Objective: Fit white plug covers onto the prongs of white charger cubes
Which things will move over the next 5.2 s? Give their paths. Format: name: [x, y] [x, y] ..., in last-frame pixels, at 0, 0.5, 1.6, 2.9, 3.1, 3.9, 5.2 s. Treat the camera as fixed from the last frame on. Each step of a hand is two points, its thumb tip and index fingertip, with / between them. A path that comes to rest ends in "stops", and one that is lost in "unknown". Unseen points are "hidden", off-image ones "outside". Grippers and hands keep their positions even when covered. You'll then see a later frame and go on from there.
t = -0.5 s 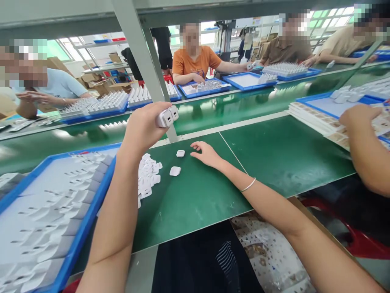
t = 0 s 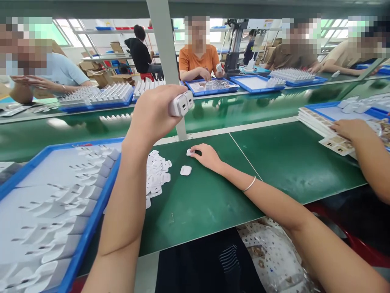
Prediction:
pair of white charger cubes: [182, 103] [187, 106] [206, 127] [209, 129] [206, 126] [222, 127] [224, 131]
white square plug cover: [190, 152] [190, 152] [220, 124] [223, 122] [224, 121] [230, 124] [229, 128]
left hand: [186, 108]/[190, 96] [192, 115]/[196, 101] [218, 130]/[211, 125] [219, 133]/[209, 131] [218, 131]/[208, 128] [232, 132]/[233, 118] [231, 135]/[237, 123]
right hand: [191, 154]/[189, 154] [192, 153]/[190, 150] [221, 126]/[217, 121] unknown

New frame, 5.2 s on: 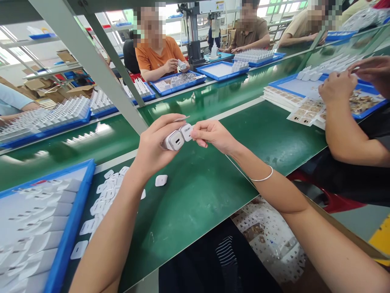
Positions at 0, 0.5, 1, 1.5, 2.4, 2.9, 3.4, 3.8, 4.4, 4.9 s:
white square plug cover: [188, 132] [187, 132] [185, 131] [185, 131] [187, 126] [188, 123] [188, 126] [180, 140] stops
left hand: [188, 140]/[190, 127] [189, 140]/[190, 128] [189, 140]/[191, 127] [190, 142]/[192, 127] [195, 152]/[193, 131] [193, 148]/[189, 129] [186, 143]/[183, 129] [190, 145]/[189, 134] stops
right hand: [189, 133]/[195, 141] [187, 132]/[195, 141] [186, 133]/[195, 141] [185, 135]/[196, 141] [197, 127]/[197, 144] [190, 127]/[193, 129] [190, 127]/[194, 131] [183, 140]/[189, 142] [182, 141]/[189, 144] [181, 143]/[191, 145]

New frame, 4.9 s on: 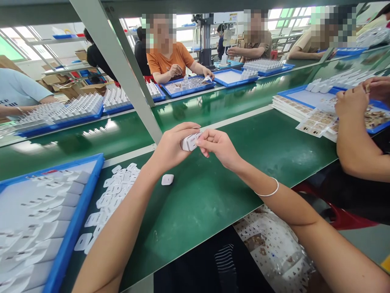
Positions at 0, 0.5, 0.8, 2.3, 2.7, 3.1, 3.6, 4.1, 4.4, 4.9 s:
white square plug cover: hidden hidden hidden hidden hidden hidden hidden hidden [138, 182] [147, 169]
right hand: [194, 142]/[202, 145] [196, 139]/[209, 142] [187, 151]/[204, 145] [206, 140]/[208, 143] [203, 141]/[206, 145] [202, 144]/[207, 147] [201, 146]/[206, 150] [199, 149]/[203, 153] [199, 149]/[204, 152] [189, 156]/[194, 157]

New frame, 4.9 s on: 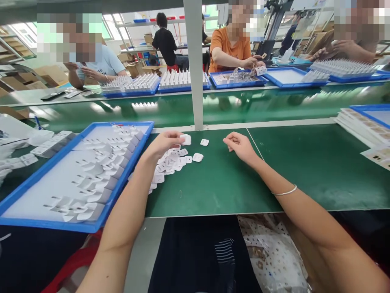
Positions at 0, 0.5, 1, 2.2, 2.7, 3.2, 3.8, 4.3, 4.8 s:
white square plug cover: [186, 139] [213, 145] [214, 147] [214, 145] [212, 142] [213, 143] [215, 149] [217, 153] [216, 154]
left hand: [189, 142]/[184, 141] [215, 146]/[211, 143] [213, 148]/[217, 142] [220, 155]/[212, 147] [216, 148]/[210, 145] [217, 147]/[213, 148] [215, 155]/[215, 157] [212, 154]/[215, 155] [211, 155]/[214, 155]
right hand: [222, 141]/[226, 144] [214, 146]/[217, 151] [215, 147]/[217, 154] [215, 147]/[215, 146] [215, 145]/[216, 148] [217, 144]/[218, 146] [218, 148]/[217, 150] [218, 155]/[219, 156] [219, 156]/[219, 156]

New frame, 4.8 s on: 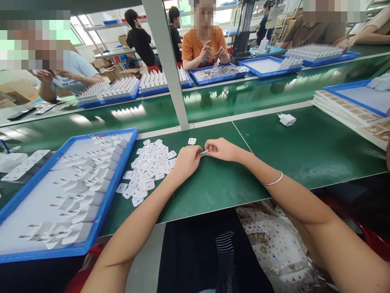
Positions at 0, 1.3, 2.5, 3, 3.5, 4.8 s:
white square plug cover: [204, 152] [207, 140] [208, 140] hidden hidden [203, 146]
white charger cube: [288, 120] [288, 120] [281, 109] [258, 121] [226, 138] [175, 135]
left hand: [200, 154]/[203, 153] [186, 143]/[184, 137] [205, 146]/[202, 140] unknown
right hand: [208, 154]/[208, 153] [207, 126]/[208, 125] [279, 109]/[283, 107] unknown

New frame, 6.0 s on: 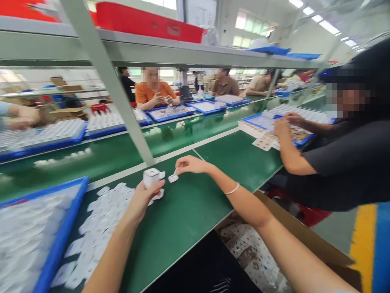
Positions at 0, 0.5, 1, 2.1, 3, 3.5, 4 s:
white square plug cover: [173, 177] [173, 172] [171, 184] [172, 185] [169, 187] [166, 195] [153, 204]
white charger cube: [151, 178] [162, 184] [164, 187] [165, 187] [165, 188] [164, 195] [150, 207]
left hand: [167, 183]/[158, 184] [167, 190]/[163, 181] [172, 194]/[170, 176] [174, 194]/[173, 177] [177, 195]/[174, 180] [176, 198]/[171, 189] [162, 198]/[161, 204]
right hand: [174, 176]/[178, 173] [170, 176]/[165, 167] [169, 186]/[165, 180] [168, 185]/[169, 180] [167, 186]/[172, 178] [173, 166]/[171, 175] [174, 164]/[174, 172]

